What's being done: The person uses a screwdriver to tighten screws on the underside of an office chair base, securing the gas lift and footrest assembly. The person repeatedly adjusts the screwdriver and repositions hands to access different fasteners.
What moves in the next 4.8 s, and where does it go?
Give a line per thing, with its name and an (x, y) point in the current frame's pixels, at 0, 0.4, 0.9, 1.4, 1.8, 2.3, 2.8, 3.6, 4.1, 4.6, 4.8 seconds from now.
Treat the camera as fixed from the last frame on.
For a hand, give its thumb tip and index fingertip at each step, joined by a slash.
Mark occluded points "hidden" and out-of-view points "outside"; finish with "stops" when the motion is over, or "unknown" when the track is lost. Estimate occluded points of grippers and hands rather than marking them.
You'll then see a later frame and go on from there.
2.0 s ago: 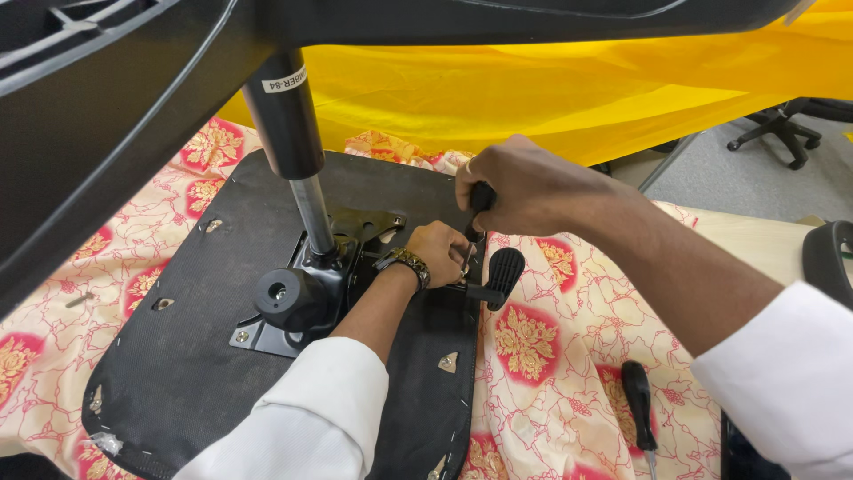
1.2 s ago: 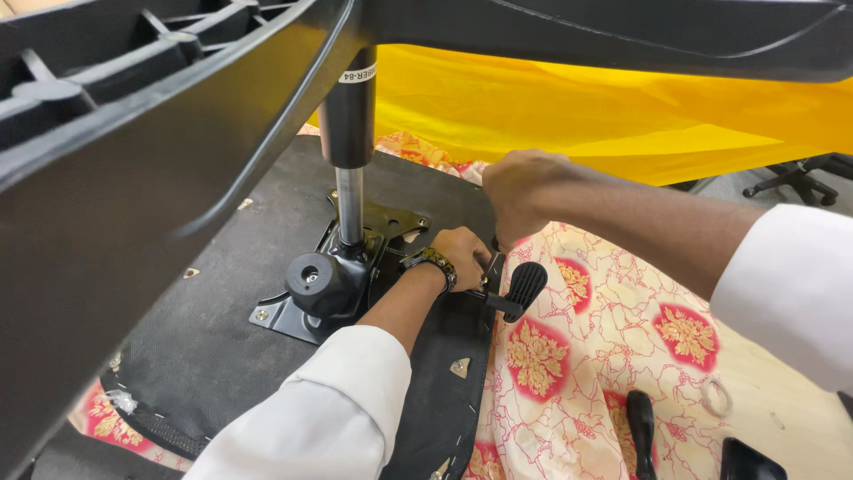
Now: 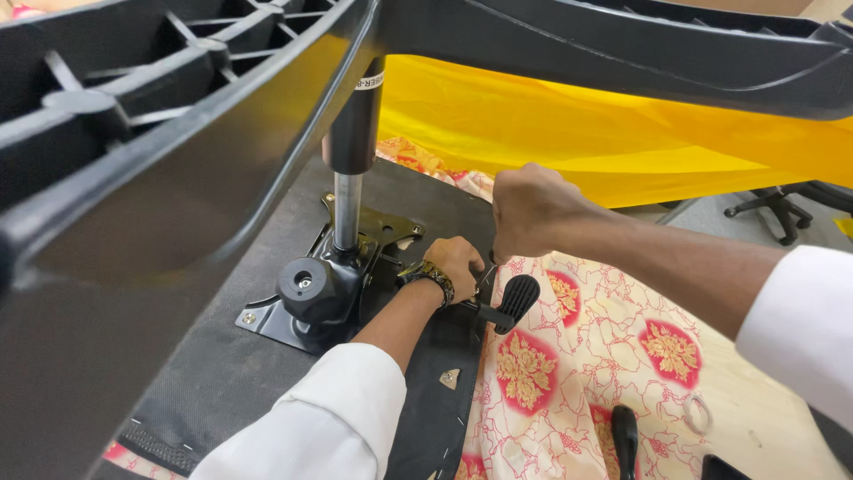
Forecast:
black-handled screwdriver: (496, 257) (499, 252) (499, 253) (483, 233) (490, 231) (490, 232) (489, 235) (498, 234) (499, 225) (501, 230) (498, 236)
left hand: (466, 282)/(480, 268) (472, 294)/(480, 265) (469, 289)/(482, 267) (475, 287)/(482, 271) (475, 284)/(479, 280) (482, 281)/(475, 276) (484, 293)/(478, 273) (491, 298)/(481, 287) stops
right hand: (503, 258)/(513, 240) (516, 248)/(477, 231) (501, 257)/(533, 228) (475, 212)/(461, 193) (471, 221)/(480, 180) (474, 221)/(486, 176) (480, 218)/(487, 169) (491, 213)/(510, 170) (481, 208)/(506, 175) (502, 205)/(510, 163) (504, 213)/(506, 179)

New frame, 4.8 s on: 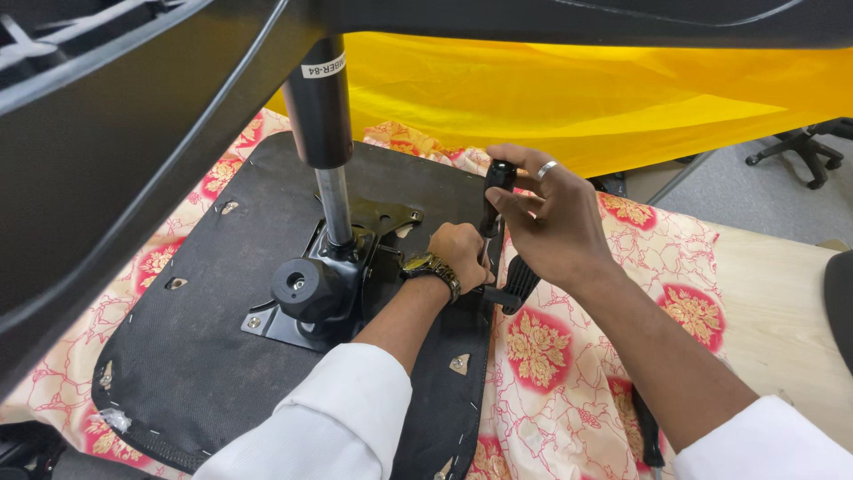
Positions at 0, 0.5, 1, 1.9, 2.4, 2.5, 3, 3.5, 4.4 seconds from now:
black-handled screwdriver: (490, 219) (487, 223) (501, 223) (491, 219) (499, 225) (497, 228) (499, 237) (488, 235) (491, 232)
left hand: (489, 275)/(483, 268) (491, 277)/(484, 268) (491, 282)/(480, 270) (490, 259)/(482, 259) (480, 270)/(480, 265) (474, 269)/(481, 263) (470, 281)/(475, 272) (470, 274)/(473, 272) (472, 274)/(465, 263)
right hand: (496, 193)/(496, 155) (476, 195)/(492, 164) (502, 198)/(519, 164) (475, 204)/(506, 176) (497, 189)/(522, 161) (495, 196)/(518, 170) (484, 200)/(529, 178) (478, 193)/(505, 168) (468, 208)/(508, 180)

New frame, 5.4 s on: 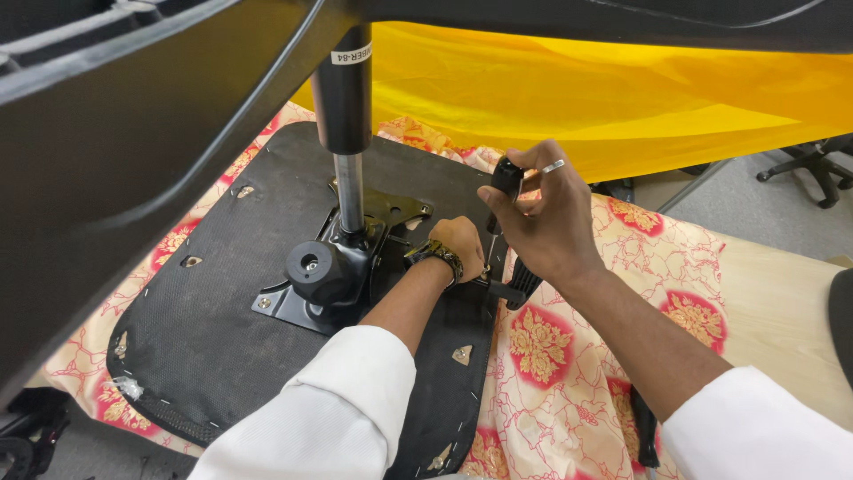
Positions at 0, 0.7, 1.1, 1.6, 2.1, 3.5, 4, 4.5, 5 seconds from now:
left hand: (474, 253)/(474, 257) (486, 279)/(479, 265) (487, 270)/(479, 257) (481, 270)/(476, 254) (485, 268)/(480, 253) (484, 271)/(481, 257) (483, 269)/(477, 255) (484, 267)/(480, 252) (479, 256)/(480, 249)
right hand: (485, 191)/(518, 165) (489, 192)/(527, 162) (513, 232)/(510, 208) (500, 224)/(494, 211) (504, 231)/(510, 202) (513, 233)/(514, 216) (499, 223)/(506, 201) (508, 233)/(515, 214) (494, 224)/(510, 196)

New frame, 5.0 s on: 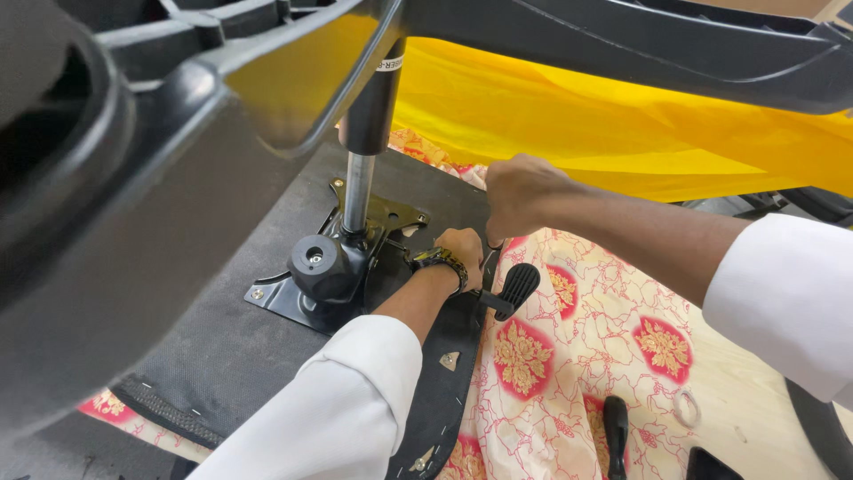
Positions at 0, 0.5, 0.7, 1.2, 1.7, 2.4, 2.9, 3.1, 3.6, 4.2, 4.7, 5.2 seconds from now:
black-handled screwdriver: (494, 243) (491, 245) (495, 237) (501, 242) (497, 238) (502, 239) (493, 246) (488, 238) (495, 240) (499, 241) (522, 248) (583, 299)
left hand: (475, 275)/(476, 269) (478, 273)/(475, 269) (472, 275)/(469, 263) (478, 283)/(475, 266) (477, 279)/(475, 270) (473, 276)/(475, 264) (473, 277)/(473, 268) (471, 279)/(469, 269) (476, 284)/(475, 274) (478, 278)/(478, 274) (481, 285)/(479, 277) (482, 297)/(484, 287)
right hand: (497, 243)/(512, 218) (510, 238)/(513, 228) (498, 237)/(521, 216) (519, 246)/(511, 226) (506, 244)/(508, 223) (502, 242)/(526, 213) (504, 253)/(505, 240) (500, 239)/(495, 229) (508, 244)/(495, 229) (507, 245)/(511, 229) (529, 250)/(549, 235) (602, 306)/(601, 319)

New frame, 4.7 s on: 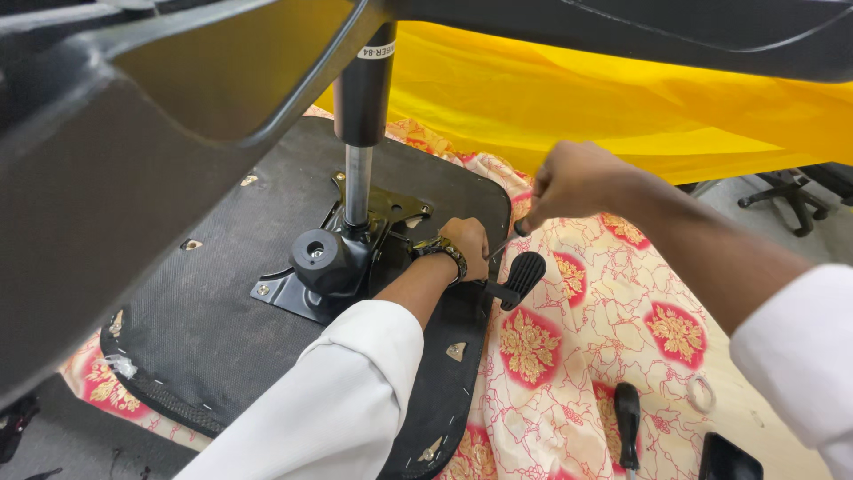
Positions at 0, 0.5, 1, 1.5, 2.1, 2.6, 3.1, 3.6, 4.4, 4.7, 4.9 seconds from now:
black-handled screwdriver: (521, 228) (586, 276) (589, 270) (581, 260) (565, 256) (562, 254) (552, 262) (587, 201) (529, 223) (525, 218) (521, 216)
left hand: (484, 268)/(482, 260) (486, 280)/(487, 269) (485, 278)/(491, 273) (502, 277)/(484, 274) (505, 279)/(480, 272) (506, 282)/(485, 277) (508, 288)/(477, 288) (493, 276)/(495, 271) (482, 260)/(493, 273) (470, 264)/(490, 274) (476, 256)/(490, 269)
right hand: (528, 229)/(548, 213) (605, 281)/(606, 294) (609, 277)/(611, 293) (601, 268)/(598, 281) (581, 263)/(581, 275) (580, 260)/(578, 271) (582, 273)/(571, 272) (603, 186)/(596, 197) (521, 201)/(542, 206) (517, 204)/(540, 166) (520, 198)/(532, 150)

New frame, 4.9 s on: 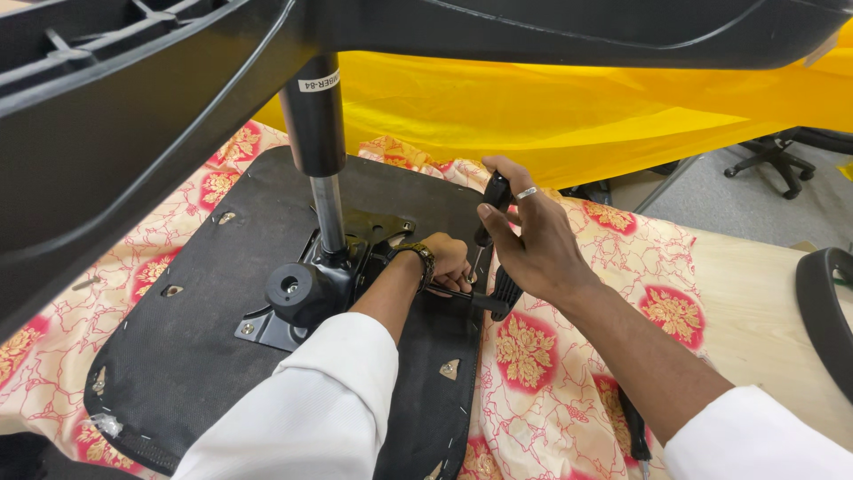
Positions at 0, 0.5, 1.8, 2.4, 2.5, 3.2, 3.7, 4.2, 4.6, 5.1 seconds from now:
black-handled screwdriver: (485, 228) (479, 227) (476, 225) (471, 228) (470, 229) (470, 234) (478, 240) (477, 246) stops
left hand: (455, 265)/(471, 277) (464, 266)/(474, 279) (470, 272)/(472, 273) (466, 278)/(465, 274) (466, 284)/(464, 276) (462, 271)/(463, 268) (468, 276)/(469, 268) (388, 155)/(279, 142) (341, 83)/(319, 74) (344, 89)/(316, 83)
right hand: (482, 209)/(491, 160) (463, 213)/(481, 170) (482, 203)/(491, 155) (460, 212)/(475, 177) (466, 220)/(472, 187) (479, 238)/(482, 224) (497, 239)/(498, 229) (490, 238)/(493, 230) (489, 241)/(488, 230) (486, 244)/(482, 229)

